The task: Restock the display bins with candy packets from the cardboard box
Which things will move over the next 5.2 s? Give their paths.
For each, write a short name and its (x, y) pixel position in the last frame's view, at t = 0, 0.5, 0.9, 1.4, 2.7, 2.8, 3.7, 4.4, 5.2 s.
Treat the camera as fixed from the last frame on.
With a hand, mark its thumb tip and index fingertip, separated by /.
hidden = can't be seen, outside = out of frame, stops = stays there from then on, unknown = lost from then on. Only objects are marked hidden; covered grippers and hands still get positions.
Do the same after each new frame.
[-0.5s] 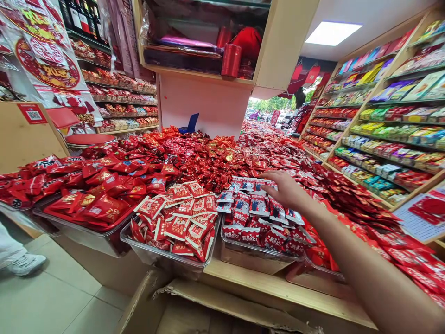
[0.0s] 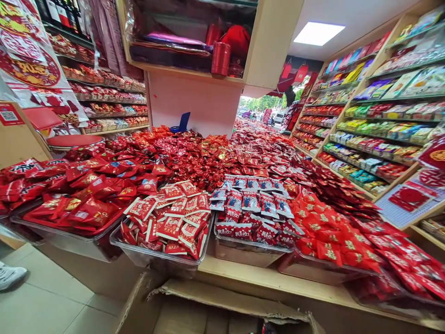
red and white candy packet: hidden outside outside outside (209, 230) (212, 229) (230, 212) hidden hidden
red and white candy packet: hidden outside (263, 298) (244, 310) (293, 205) (281, 198) (235, 200) hidden hidden
red and white candy packet: hidden hidden hidden hidden hidden hidden hidden (235, 225) (296, 285)

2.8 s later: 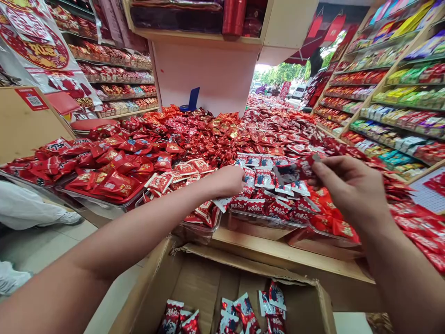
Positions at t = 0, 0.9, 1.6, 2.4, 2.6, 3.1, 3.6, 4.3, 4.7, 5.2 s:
red and white candy packet: (223, 201) (240, 186) hidden hidden hidden hidden hidden hidden hidden hidden
red and white candy packet: (297, 171) (246, 175) hidden hidden hidden hidden hidden hidden hidden hidden
red and white candy packet: hidden hidden (246, 196) (305, 250) (328, 227) (273, 180) hidden hidden hidden hidden
red and white candy packet: hidden hidden hidden hidden hidden hidden hidden hidden (262, 181) (268, 174)
left hand: (244, 184)/(241, 186) (237, 188)/(239, 183) (255, 164)/(251, 164) (272, 207)/(276, 204) (271, 195)/(269, 193) (266, 198)/(264, 203) (259, 185)/(262, 184) (251, 185)/(258, 179) (257, 182)/(262, 180) (273, 166)/(274, 161)
right hand: (314, 164)/(314, 165) (250, 180)/(246, 182) (241, 203)/(244, 185) (315, 254)/(312, 244) (342, 237)/(341, 227) (277, 172)/(273, 173) (261, 182)/(256, 183) (280, 201)/(272, 195) (267, 203)/(263, 194) (264, 190)/(274, 163)

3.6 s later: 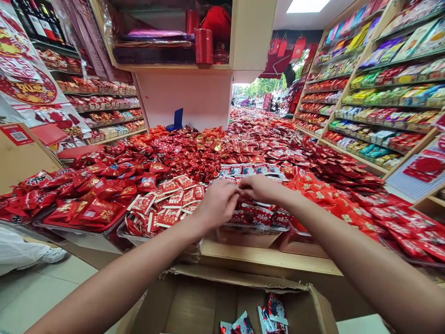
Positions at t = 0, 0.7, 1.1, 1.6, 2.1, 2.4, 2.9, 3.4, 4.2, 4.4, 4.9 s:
left hand: (238, 197)/(242, 195) (231, 198)/(237, 191) (238, 194)/(242, 191) (247, 177)/(249, 172) (249, 179)/(251, 179) (247, 170)/(247, 171) (247, 190)/(251, 191) (245, 192)/(247, 195) (242, 192)/(245, 194) (244, 202)/(245, 202) (239, 197)/(238, 201)
right hand: (243, 193)/(239, 194) (259, 210)/(252, 205) (250, 213)/(245, 204) (243, 201)/(251, 174) (251, 198)/(251, 195) (249, 204)/(251, 186) (255, 209)/(252, 187) (253, 206)/(248, 203) (249, 211)/(244, 206) (251, 212)/(247, 208) (259, 210)/(253, 209)

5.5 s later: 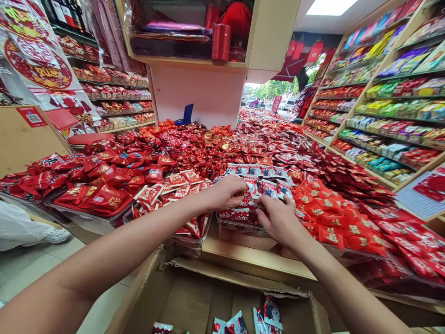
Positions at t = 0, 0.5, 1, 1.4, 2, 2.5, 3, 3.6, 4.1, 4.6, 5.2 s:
red and white candy packet: hidden hidden hidden hidden hidden hidden hidden hidden (238, 324) outside outside
left hand: (242, 197)/(239, 201) (243, 201)/(249, 202) (249, 205)/(254, 206) (252, 204)/(255, 207) (251, 215)/(253, 214) (251, 216)/(254, 214) (249, 217)/(255, 214) (249, 220)/(257, 214) outside outside/(223, 332) outside/(217, 313)
right hand: (260, 209)/(256, 208) (260, 208)/(255, 201) (283, 216)/(280, 210) (269, 214)/(267, 213) (271, 227)/(265, 225) (275, 210)/(267, 205) (262, 210)/(261, 212) (262, 206)/(259, 208) outside outside outside

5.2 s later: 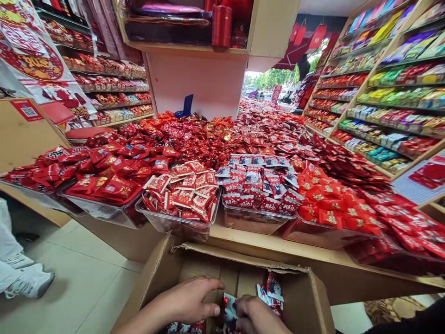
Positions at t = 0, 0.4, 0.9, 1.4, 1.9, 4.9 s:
red and white candy packet: (231, 313) (254, 261) (265, 251) (280, 182) (278, 185) hidden
left hand: (217, 318)/(226, 289) (260, 271)/(261, 247) (260, 261)/(258, 262) (280, 173)/(284, 175) (273, 182)/(270, 184) unknown
right hand: (241, 323)/(242, 329) (271, 258)/(271, 266) (272, 262)/(265, 244) (291, 189)/(286, 187) (290, 185)/(286, 184) unknown

